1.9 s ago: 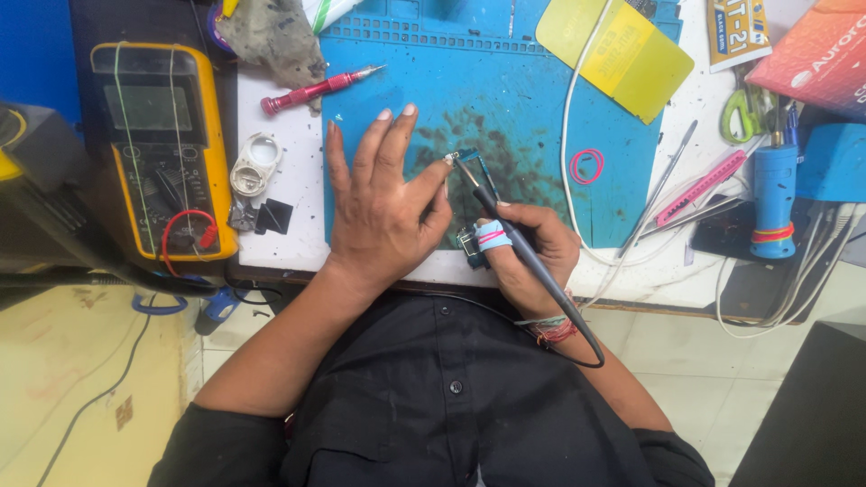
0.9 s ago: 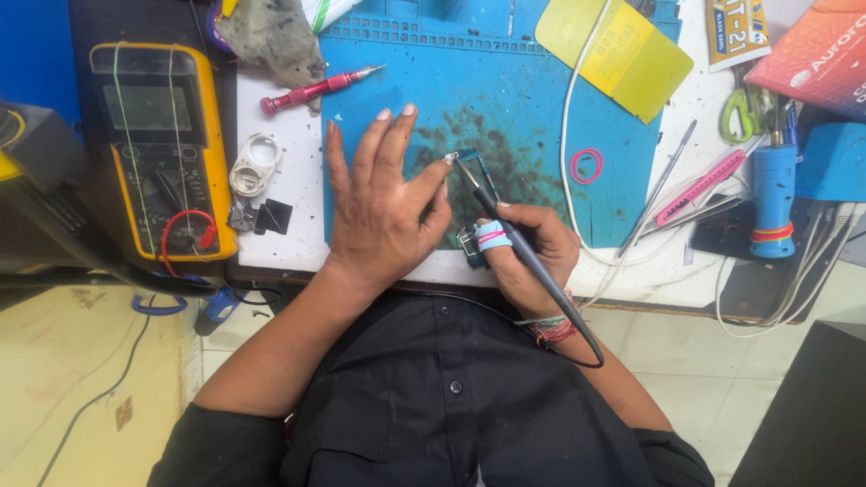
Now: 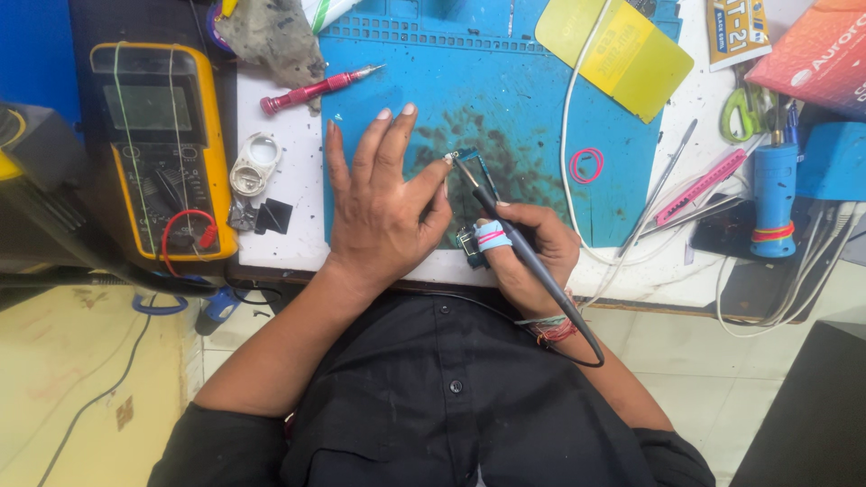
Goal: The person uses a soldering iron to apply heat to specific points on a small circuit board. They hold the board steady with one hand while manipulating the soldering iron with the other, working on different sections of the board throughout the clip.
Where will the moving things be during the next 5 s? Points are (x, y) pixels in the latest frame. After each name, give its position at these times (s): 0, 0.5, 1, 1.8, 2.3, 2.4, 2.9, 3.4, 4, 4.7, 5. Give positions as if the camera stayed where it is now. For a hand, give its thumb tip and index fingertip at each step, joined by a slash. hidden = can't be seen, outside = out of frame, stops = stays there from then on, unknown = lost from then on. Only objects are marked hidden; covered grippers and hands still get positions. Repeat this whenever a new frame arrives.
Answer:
soldering iron: (518, 243) (518, 243) (518, 243) (518, 243) (518, 243) (518, 244) (519, 243) (519, 244) (533, 238) (563, 242) (554, 235)
small circuit board: (480, 204) (480, 204) (481, 204) (480, 204) (481, 204) (481, 204) (480, 203) (480, 203) (481, 223) (506, 223) (487, 171)
right hand: (488, 227)/(501, 208) (487, 227)/(499, 209) (487, 227)/(499, 207) (488, 229)/(501, 211) (488, 228)/(501, 209) (487, 229)/(499, 209) (488, 227)/(500, 206) (488, 227)/(501, 208) (510, 221)/(524, 204) (543, 225)/(561, 210) (537, 219)/(555, 203)

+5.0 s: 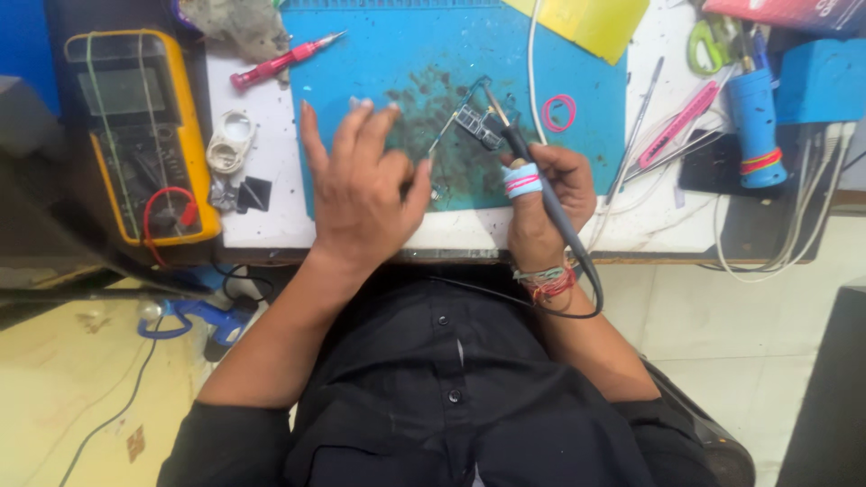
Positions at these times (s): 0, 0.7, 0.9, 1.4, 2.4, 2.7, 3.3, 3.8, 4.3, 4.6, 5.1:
soldering iron: (540, 184) (537, 183) (533, 186) (533, 191) (491, 205) stops
small circuit board: (467, 124) (418, 92) (417, 94) (447, 127) stops
left hand: (430, 170)/(405, 178) (448, 181)/(430, 169) (449, 183)/(429, 160) (452, 209)/(447, 179) (428, 169)/(421, 145) unknown
right hand: (521, 169)/(537, 152) (522, 179)/(537, 160) (515, 180)/(530, 163) (511, 178)/(522, 165) (466, 195)/(479, 179) (462, 198)/(477, 183) (455, 201)/(473, 184) (459, 198)/(475, 182) stops

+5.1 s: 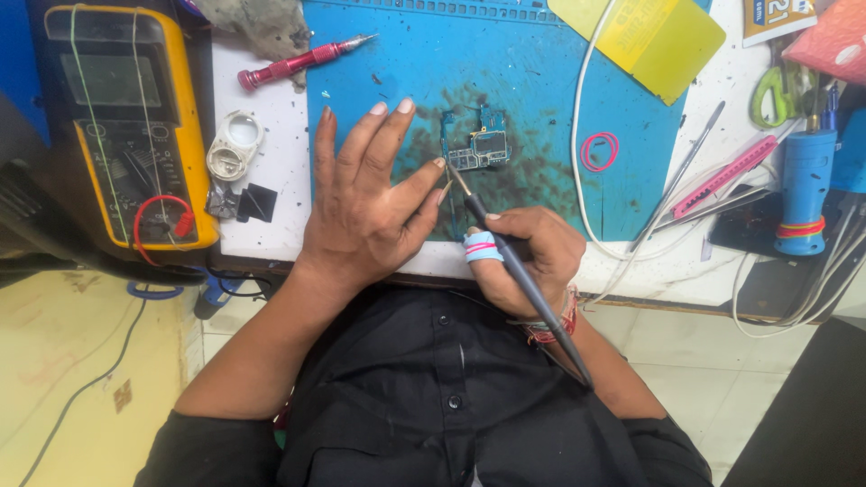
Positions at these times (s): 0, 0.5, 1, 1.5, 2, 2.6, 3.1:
soldering iron: (505, 250) (525, 240) (518, 236) (526, 242) (512, 237) stops
right hand: (479, 232)/(498, 220) (494, 222)/(510, 204) (490, 223)/(505, 205) (496, 226)/(514, 210) (483, 220)/(501, 206) stops

